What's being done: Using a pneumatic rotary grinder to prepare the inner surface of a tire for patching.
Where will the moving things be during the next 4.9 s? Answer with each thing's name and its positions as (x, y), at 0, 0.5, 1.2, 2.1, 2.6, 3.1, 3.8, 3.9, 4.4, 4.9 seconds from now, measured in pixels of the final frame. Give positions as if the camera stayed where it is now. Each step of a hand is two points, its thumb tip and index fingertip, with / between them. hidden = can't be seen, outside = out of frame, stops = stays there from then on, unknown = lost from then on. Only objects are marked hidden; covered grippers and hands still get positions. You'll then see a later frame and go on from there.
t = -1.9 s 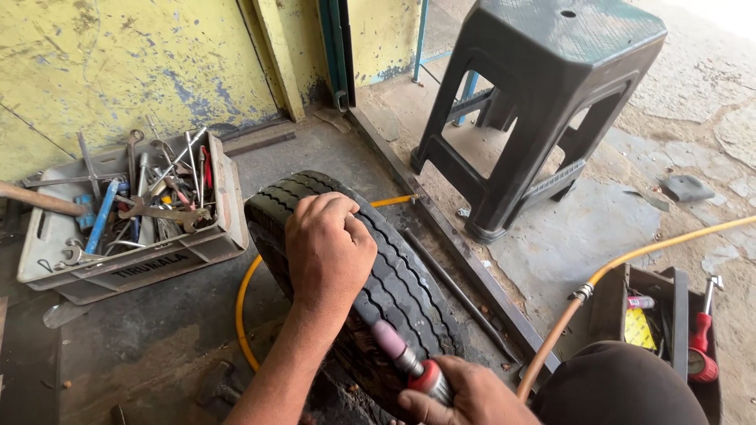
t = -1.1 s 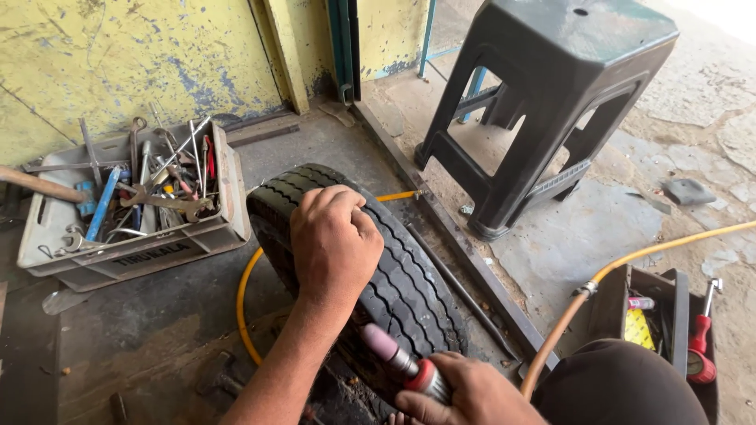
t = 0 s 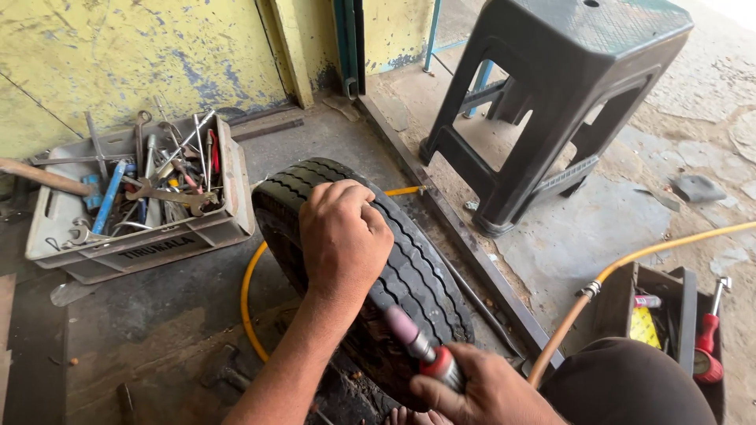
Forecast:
pneumatic rotary grinder with pink stone: (438, 362) (443, 365) (448, 360) (437, 379) (447, 358) (456, 352) (431, 388) (432, 383) (453, 356) (447, 373)
left hand: (359, 202)/(367, 197) (354, 200)/(363, 196) (354, 199)/(362, 195) (353, 198)/(362, 194) (350, 199)/(359, 196) (360, 201)/(369, 197) (361, 201)/(370, 199) (364, 200)/(373, 198) (380, 202)/(387, 197) (379, 200)/(386, 197)
right hand: (420, 385)/(428, 369) (429, 392)/(435, 373) (427, 390)/(437, 375) (424, 401)/(432, 381) (424, 389)/(433, 374) (432, 374)/(440, 365) (418, 409)/(427, 392) (418, 409)/(429, 393) (426, 381)/(438, 370) (427, 387)/(439, 379)

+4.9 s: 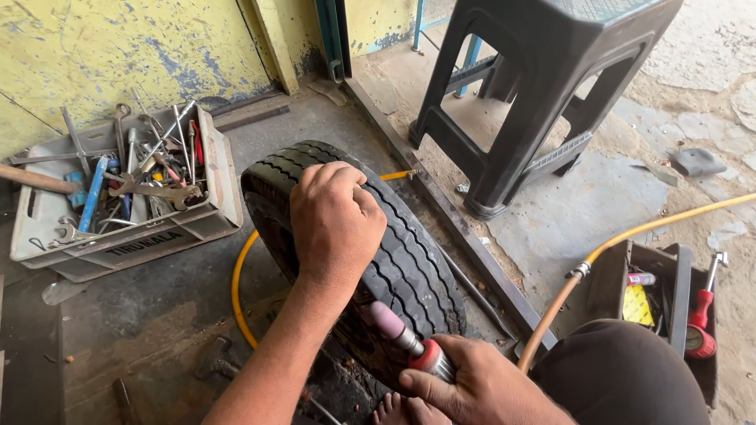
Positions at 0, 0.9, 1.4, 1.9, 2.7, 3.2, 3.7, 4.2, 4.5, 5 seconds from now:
black rubber tire: (354, 267) (351, 267) (349, 267) (346, 267) (338, 271) (336, 270) (335, 273) (340, 272) (338, 272) (345, 267)
pneumatic rotary grinder with pink stone: (428, 357) (432, 345) (438, 338) (422, 359) (427, 349) (428, 344) (417, 362) (424, 360) (430, 348) (421, 365)
left hand: (352, 184)/(360, 180) (360, 186)/(366, 178) (350, 185)/(357, 178) (345, 186)/(354, 181) (323, 185)/(332, 183) (318, 185)/(327, 181) (322, 186)/(330, 181) (318, 185)/(327, 180) stops
right hand: (407, 372)/(421, 362) (405, 363)/(424, 355) (409, 361)/(426, 357) (400, 378)/(418, 365) (404, 368)/(420, 355) (403, 370)/(417, 358) (394, 388)/(409, 369) (399, 386)/(413, 368) (405, 377)/(418, 363) (400, 377)/(419, 365)

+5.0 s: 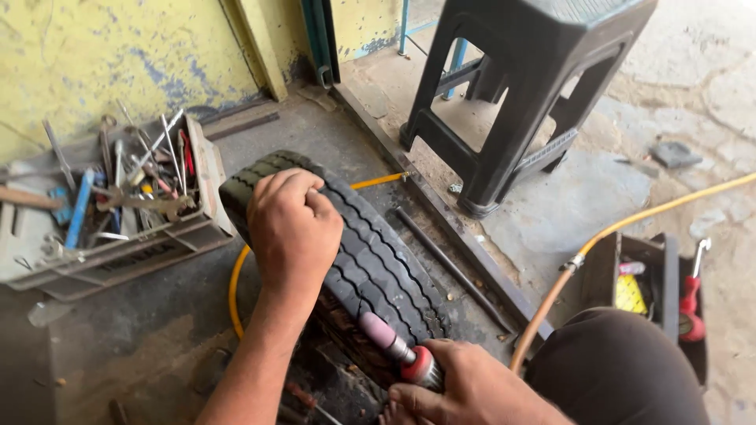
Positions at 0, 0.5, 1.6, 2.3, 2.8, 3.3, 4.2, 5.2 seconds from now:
black rubber tire: (340, 272) (340, 271) (336, 275) (329, 260) (349, 289) (332, 296) (371, 307) (333, 290)
pneumatic rotary grinder with pink stone: (419, 366) (417, 360) (408, 362) (445, 302) (437, 291) (432, 313) (455, 303) (440, 328)
left hand: (308, 190)/(315, 184) (306, 192)/(315, 184) (303, 186)/(312, 180) (306, 282)/(330, 280) (282, 247)/(322, 240) (257, 250)/(299, 240) (307, 288)/(334, 293) (330, 285)/(307, 250)
right hand: (399, 379)/(417, 366) (392, 381)/(419, 377) (393, 384)/(413, 367) (416, 278)/(420, 289) (406, 277)/(398, 259) (398, 299)/(395, 282) (424, 279)/(422, 279) (405, 306)/(418, 302)

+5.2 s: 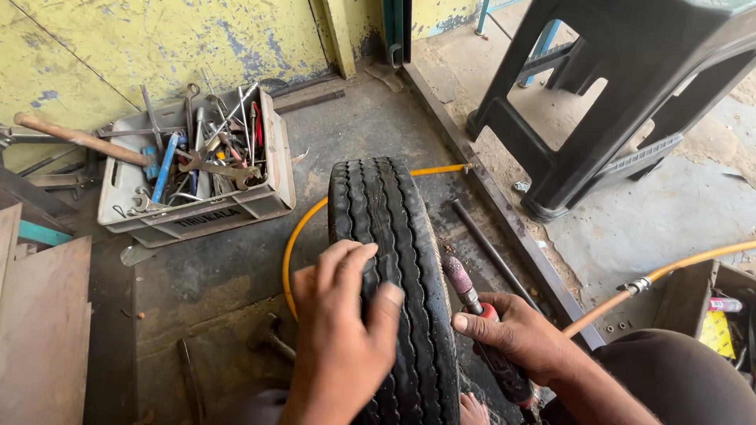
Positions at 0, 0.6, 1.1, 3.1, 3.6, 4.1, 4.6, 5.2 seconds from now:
pneumatic rotary grinder with pink stone: (494, 342) (493, 344) (495, 344) (509, 323) (633, 243) (544, 232) (551, 218) (543, 226)
left hand: (390, 287)/(370, 248) (390, 369)/(399, 329) (394, 365)/(385, 302) (446, 296)/(416, 286) (374, 259)/(338, 214) (356, 248)/(334, 225) stops
right hand: (461, 315)/(471, 308) (460, 313)/(469, 311) (460, 315)/(476, 309) (527, 377)/(533, 289) (687, 269)/(671, 175) (568, 214)/(551, 208) (565, 200)/(555, 202) (562, 206)/(546, 211)

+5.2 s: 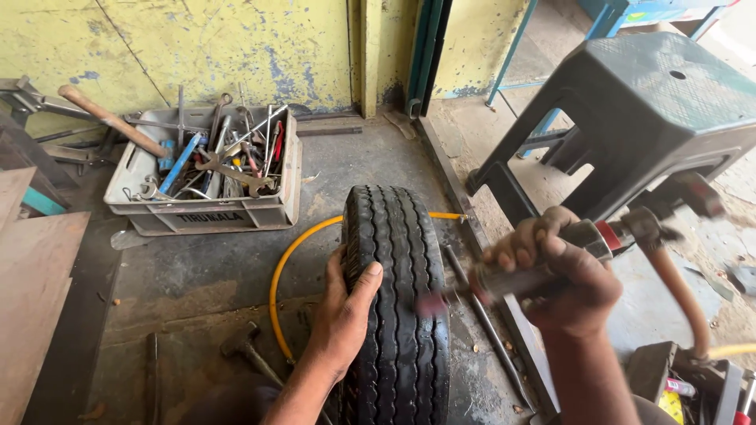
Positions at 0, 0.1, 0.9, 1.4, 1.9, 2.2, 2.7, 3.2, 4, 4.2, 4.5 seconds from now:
pneumatic rotary grinder with pink stone: (541, 264) (536, 262) (541, 256) (553, 255) (541, 266) (534, 258) (540, 252) (531, 256) (550, 251) (531, 265) (541, 258)
right hand: (558, 250)/(544, 253) (554, 247)/(539, 252) (553, 236)/(542, 232) (563, 235)/(550, 233) (554, 241)/(542, 247) (549, 234)/(539, 235) (553, 225)/(544, 231) (542, 232)/(532, 236) (565, 226)/(553, 228) (552, 241)/(539, 248) (561, 232)/(546, 232)

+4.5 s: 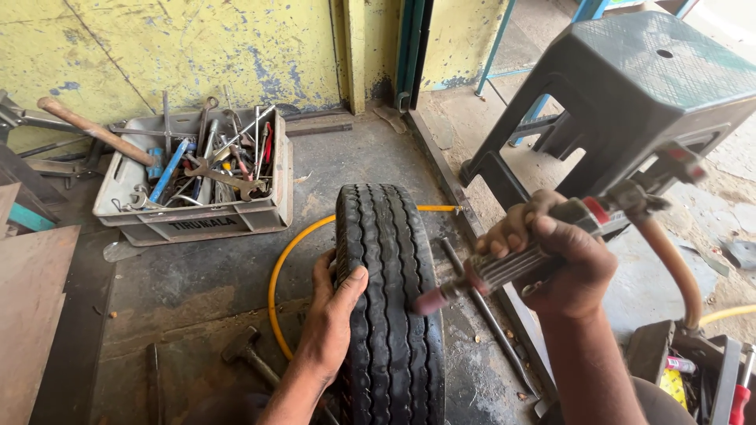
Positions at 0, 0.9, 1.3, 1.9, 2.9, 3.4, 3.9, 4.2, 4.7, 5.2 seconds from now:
pneumatic rotary grinder with pink stone: (532, 250) (520, 252) (526, 245) (530, 244) (537, 244) (518, 249) (522, 251) (487, 261) (470, 337) (471, 323)
left hand: (356, 266)/(344, 247) (355, 267)/(344, 247) (356, 268)/(344, 249) (355, 267)/(343, 248) (353, 268)/(343, 247) (353, 265)/(343, 246) (353, 262)/(345, 245) (351, 258)/(340, 244) (334, 246)/(352, 245) (345, 256)/(382, 260)
right hand: (551, 223)/(536, 224) (534, 231)/(527, 231) (538, 224)/(533, 225) (544, 227)/(536, 230) (545, 227)/(536, 231) (533, 230)/(525, 235) (540, 229)/(522, 226) (489, 242)/(472, 235) (469, 302)/(448, 292) (474, 284)/(441, 282)

